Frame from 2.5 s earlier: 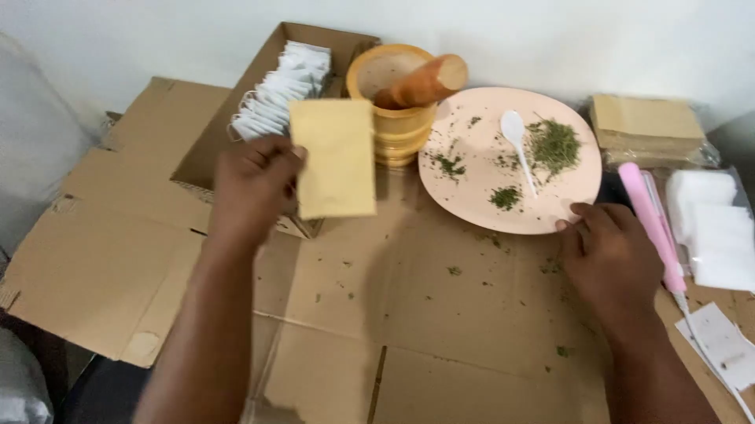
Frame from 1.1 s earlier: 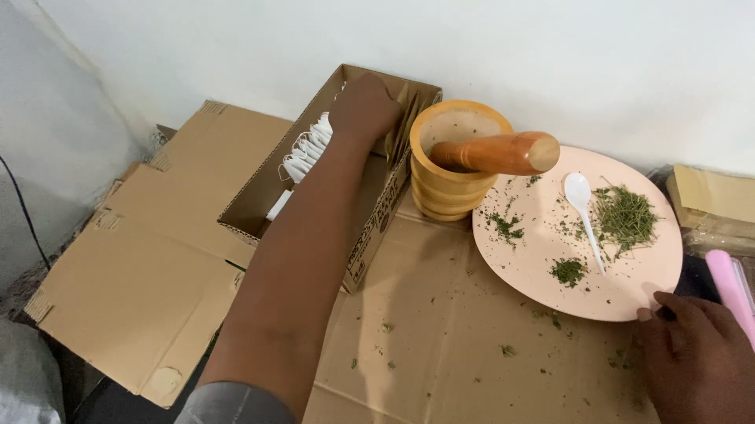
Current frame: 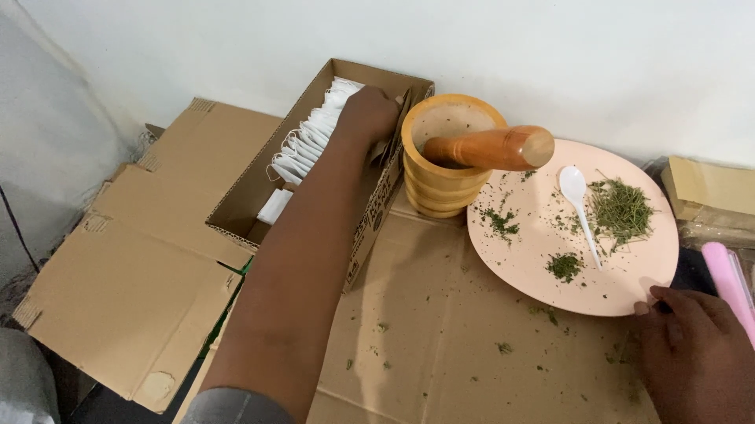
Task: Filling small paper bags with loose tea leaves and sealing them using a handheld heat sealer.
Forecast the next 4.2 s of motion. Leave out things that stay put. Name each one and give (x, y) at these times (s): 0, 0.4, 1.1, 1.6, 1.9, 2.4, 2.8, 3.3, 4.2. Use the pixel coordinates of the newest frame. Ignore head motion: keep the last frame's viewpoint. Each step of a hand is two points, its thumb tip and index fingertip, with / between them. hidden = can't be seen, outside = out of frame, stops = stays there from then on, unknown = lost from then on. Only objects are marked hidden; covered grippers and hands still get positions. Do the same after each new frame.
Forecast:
white filled tea bag: (275, 206) (275, 206) (275, 206) (275, 206) (275, 206) (275, 206) (300, 227) (283, 218) (579, 343)
left hand: (401, 98)/(391, 117) (404, 100)/(393, 118) (390, 93)/(389, 117) (371, 86)/(353, 108) (318, 99)/(311, 110) (296, 193)/(285, 187) (308, 232)/(291, 218) (295, 213)/(285, 206) (500, 312)/(507, 288)
right hand: (647, 305)/(657, 289) (646, 305)/(658, 289) (651, 304)/(658, 287) (651, 305)/(660, 287) (649, 296)/(661, 279) (643, 294)/(656, 276) (646, 299)/(660, 282) (653, 303)/(668, 284) (638, 340)/(637, 309)

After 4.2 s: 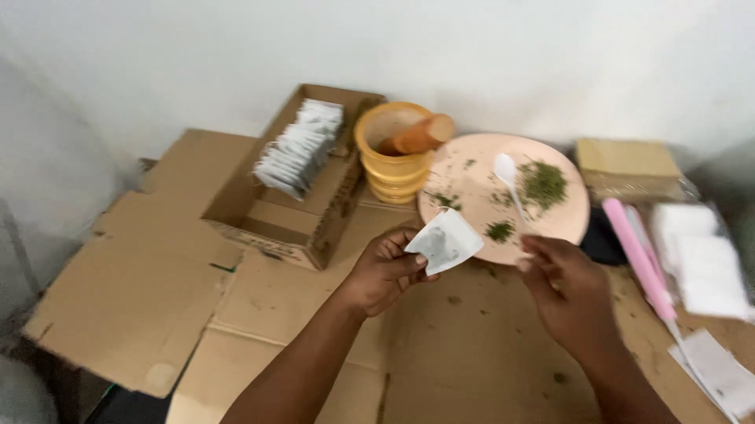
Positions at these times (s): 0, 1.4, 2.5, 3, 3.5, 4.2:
white filled tea bag: (445, 241) (504, 264) (491, 259) (488, 261) (490, 263) (485, 252)
left hand: (426, 259)/(431, 241) (496, 278)/(491, 266) (475, 266)/(478, 260) (474, 269)/(480, 258) (474, 274)/(482, 259) (463, 259)/(468, 240)
right hand: (524, 261)/(524, 241) (511, 257)/(512, 245) (509, 258)/(509, 244) (497, 267)/(500, 253) (499, 269)/(503, 259) (502, 259)/(499, 260)

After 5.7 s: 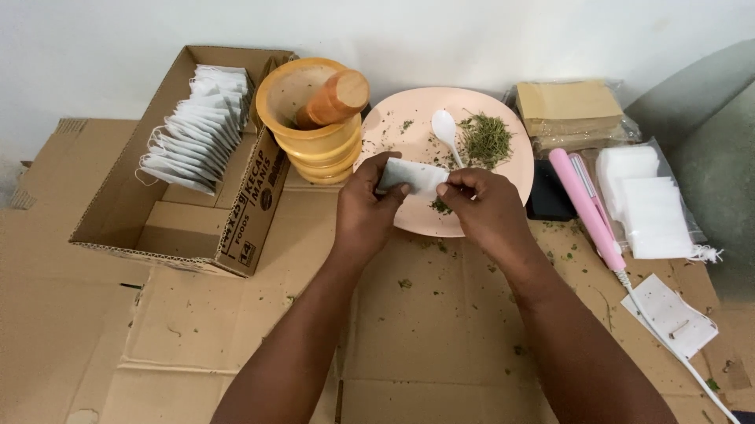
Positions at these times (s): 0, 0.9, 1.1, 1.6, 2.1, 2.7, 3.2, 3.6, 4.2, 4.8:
left hand: (405, 185)/(397, 154) (396, 175)/(389, 158) (395, 172)/(387, 156) (401, 174)/(388, 154) (397, 171)/(386, 153) (398, 171)/(389, 152) (399, 171)/(390, 147) (401, 174)/(389, 153) (391, 175)/(397, 152) (393, 175)/(400, 154)
right hand: (444, 186)/(441, 187) (438, 186)/(436, 187) (437, 181)/(437, 183) (439, 178)/(436, 179) (439, 181)/(438, 183) (435, 189)/(435, 186) (441, 188)/(439, 184) (436, 183)/(434, 180) (442, 190)/(429, 177) (430, 197)/(436, 193)

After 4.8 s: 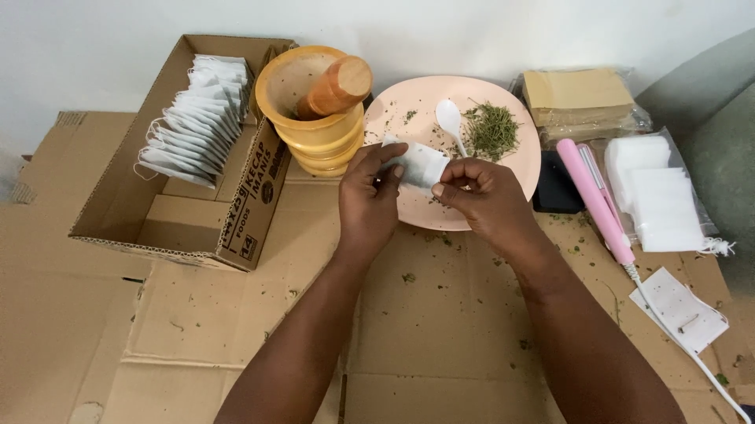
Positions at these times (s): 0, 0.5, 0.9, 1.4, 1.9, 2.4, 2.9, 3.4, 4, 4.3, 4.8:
left hand: (396, 167)/(403, 146) (399, 167)/(409, 144) (410, 170)/(380, 117) (419, 175)/(390, 126) (419, 176)/(391, 130) (416, 174)/(389, 130) (420, 175)/(394, 132) (419, 177)/(396, 134) (419, 177)/(399, 134) (419, 178)/(402, 138) (420, 178)/(404, 139)
right hand: (434, 189)/(440, 186) (453, 165)/(457, 140) (451, 169)/(449, 160) (448, 169)/(447, 166) (446, 172)/(450, 164) (448, 168)/(452, 154) (439, 170)/(443, 161) (446, 174)/(447, 165) stops

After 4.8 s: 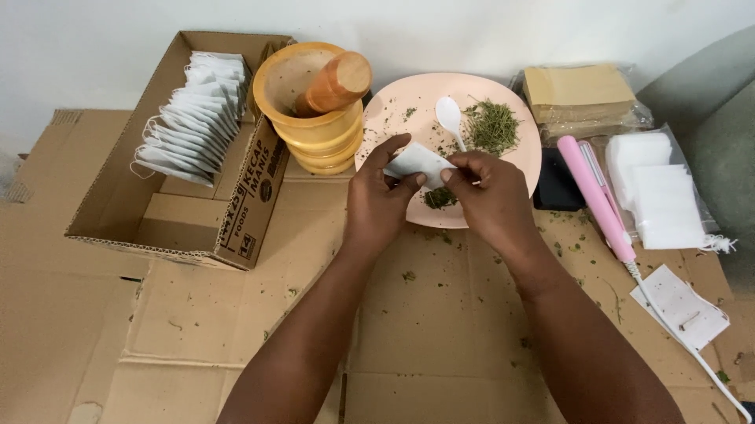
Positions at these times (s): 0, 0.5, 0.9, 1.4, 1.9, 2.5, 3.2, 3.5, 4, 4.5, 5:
white filled tea bag: (420, 164) (419, 163) (419, 163) (400, 151) (417, 154) (439, 173) (439, 153) (432, 159) (417, 151) (416, 154) (424, 158)
left hand: (420, 175)/(405, 135) (421, 171)/(403, 133) (419, 171)/(402, 133) (388, 155)/(389, 146) (408, 154)/(402, 139) (420, 173)/(420, 167) (421, 161)/(418, 153) (428, 168)/(418, 130) (400, 154)/(413, 141) (403, 152)/(424, 152) (401, 157)/(420, 154)
right hand: (447, 168)/(450, 160) (451, 165)/(447, 159) (447, 165)/(449, 159) (450, 164)/(451, 145) (460, 159)/(465, 140) (472, 146)/(475, 131) (451, 163)/(448, 156) (451, 162)/(450, 155) (460, 162)/(474, 119) (440, 167)/(435, 140) (444, 173)/(472, 116)

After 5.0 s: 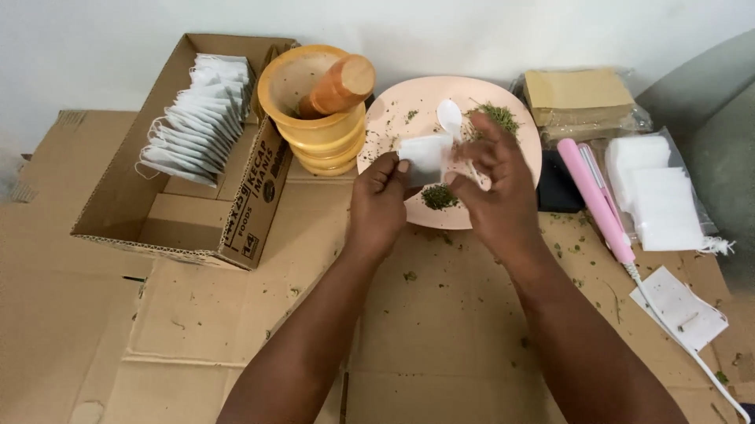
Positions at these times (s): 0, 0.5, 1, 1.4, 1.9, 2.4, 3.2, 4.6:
white filled tea bag: (425, 159) (426, 155) (427, 158) (431, 163) (433, 166) (435, 182) (431, 193) (421, 216)
left hand: (403, 158)/(421, 155) (404, 162)/(419, 155) (406, 160)/(422, 164) (405, 161)/(423, 162) (425, 169)/(430, 160) (430, 176)/(433, 174) (431, 170)/(434, 171) (420, 202)/(409, 206)
right hand: (445, 174)/(473, 117) (448, 166)/(475, 122) (455, 163)/(482, 116) (459, 158)/(470, 128) (458, 160)/(459, 146) (455, 161)/(455, 155) (446, 170)/(451, 153) (578, 202)/(596, 171)

